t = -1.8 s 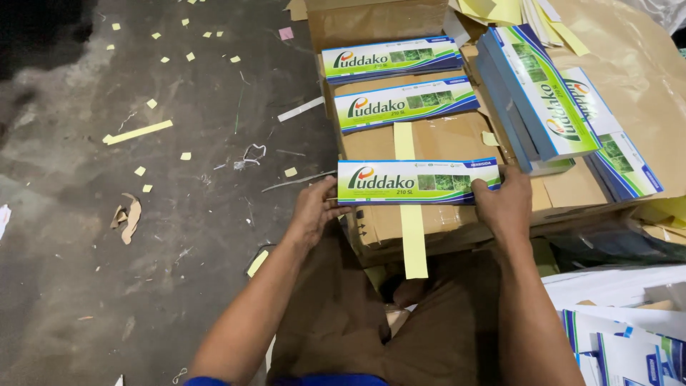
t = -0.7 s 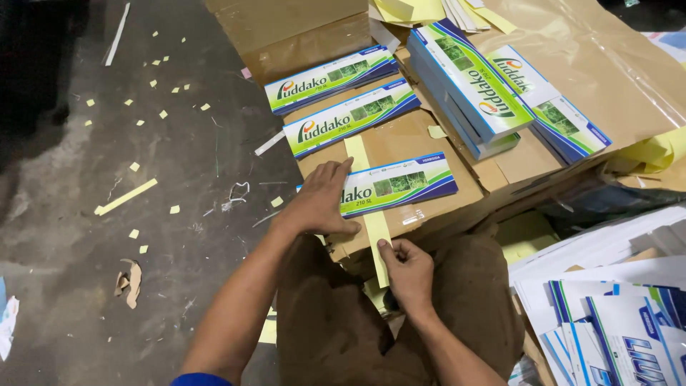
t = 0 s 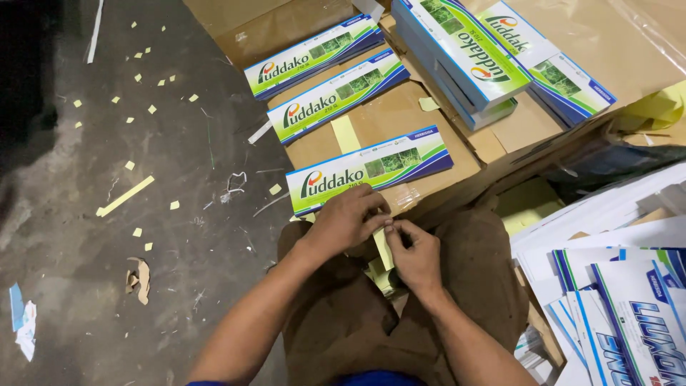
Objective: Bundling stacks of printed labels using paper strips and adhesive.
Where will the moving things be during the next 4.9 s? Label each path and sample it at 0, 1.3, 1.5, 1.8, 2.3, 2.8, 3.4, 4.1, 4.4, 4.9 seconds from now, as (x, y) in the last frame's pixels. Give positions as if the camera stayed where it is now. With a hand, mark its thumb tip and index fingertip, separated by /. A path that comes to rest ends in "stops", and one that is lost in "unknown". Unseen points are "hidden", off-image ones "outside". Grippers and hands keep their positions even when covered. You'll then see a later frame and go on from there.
yellow and white paper strip: (377, 225) (374, 202) (374, 200) (372, 201) (372, 204) (365, 201) (373, 199) stops
left hand: (387, 222)/(384, 212) (367, 236)/(384, 216) (371, 234)/(385, 219) (376, 232)/(389, 216) (379, 239)/(384, 230) (366, 239)/(374, 225) (369, 226)/(368, 218) (359, 218)/(361, 211) stops
right hand: (390, 226)/(390, 227) (391, 227)/(390, 232) (391, 229)/(390, 233) (392, 227)/(392, 229) (391, 236)/(393, 235) (385, 251)/(380, 237) (382, 221)/(379, 211) (372, 214)/(373, 205) stops

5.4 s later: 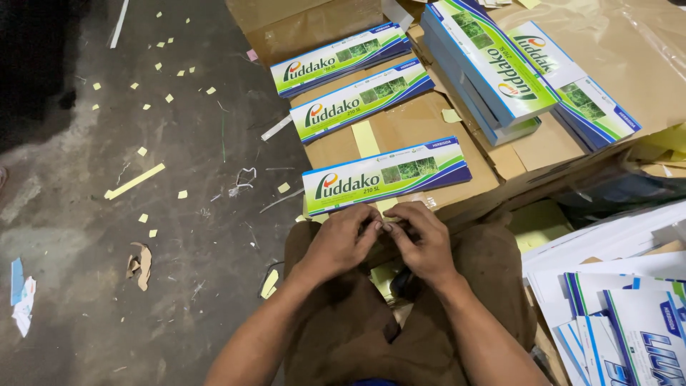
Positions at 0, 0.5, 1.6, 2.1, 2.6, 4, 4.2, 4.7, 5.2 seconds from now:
yellow and white paper strip: (386, 205) (387, 206) (387, 209) (387, 210) (389, 214) (384, 182) (378, 179) (372, 187) (372, 185)
left hand: (377, 226)/(375, 219) (378, 215)/(374, 213) (373, 237)/(379, 208) (372, 233)/(382, 208) (370, 233)/(374, 208) (372, 214)/(371, 172) (372, 215)/(369, 177) (369, 213)/(356, 181) (371, 209)/(370, 188)
right hand: (388, 226)/(389, 215) (403, 238)/(393, 229) (395, 231)/(393, 222) (399, 233)/(397, 224) (428, 248)/(427, 233) (373, 139)/(377, 122) (372, 139)/(374, 129) (384, 194)/(374, 188) (390, 198)/(374, 188)

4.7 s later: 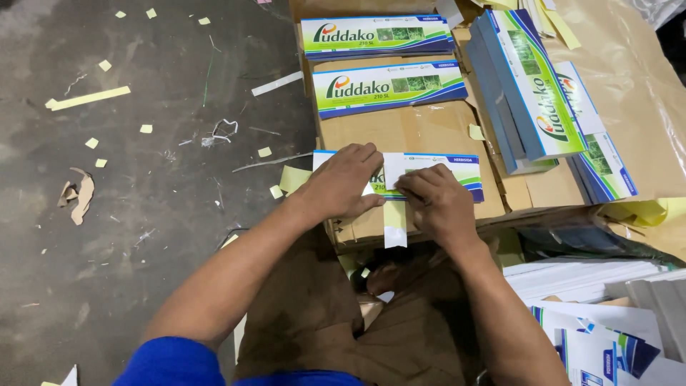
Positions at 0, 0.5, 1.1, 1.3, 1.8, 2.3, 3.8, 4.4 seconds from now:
left hand: (383, 205)/(378, 169) (386, 202)/(390, 181) (381, 202)/(383, 188) (381, 204)/(382, 189) (382, 211)/(382, 192) (387, 195)/(379, 187) (391, 188)/(377, 187) (399, 196)/(397, 169)
right hand: (406, 190)/(399, 182) (410, 197)/(399, 183) (409, 231)/(398, 217) (409, 230)/(401, 219) (406, 196)/(407, 185) (404, 184)/(414, 167) (397, 172)/(408, 168) (401, 160)/(419, 156)

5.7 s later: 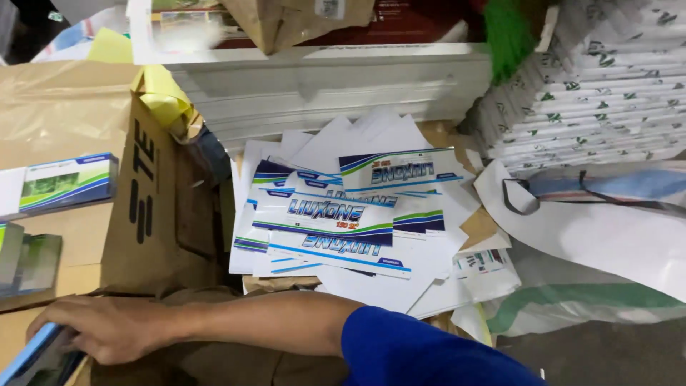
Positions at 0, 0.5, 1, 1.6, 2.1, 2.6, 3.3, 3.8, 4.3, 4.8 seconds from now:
stack of Puddako labels: (38, 359) outside (73, 340) (25, 177) (28, 189) (18, 190) (22, 193) (28, 187) stops
yellow and white paper strip: hidden hidden (79, 338) (11, 177) (20, 190) stops
right hand: (73, 346)/(33, 335) outside (174, 280)/(165, 272) (105, 171)/(97, 158) (100, 175)/(116, 172) (108, 219)/(80, 171) (121, 216)/(94, 174) (38, 210)/(38, 169) outside/(12, 352) outside

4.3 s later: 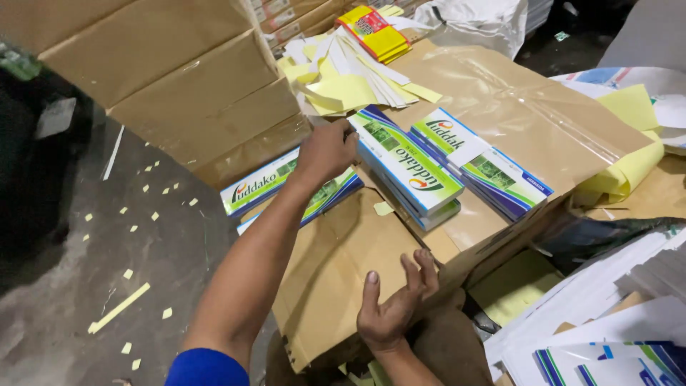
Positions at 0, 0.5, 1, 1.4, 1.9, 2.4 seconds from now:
left hand: (357, 135)/(351, 133) (389, 96)/(388, 92) (399, 120)/(413, 83) (392, 110)/(403, 71) (391, 114)/(395, 90) (391, 108)/(390, 102)
right hand: (375, 275)/(406, 258) (377, 266)/(398, 249) (378, 266)/(391, 252) (377, 264)/(387, 254) (372, 262)/(377, 255) (373, 252)/(375, 253)

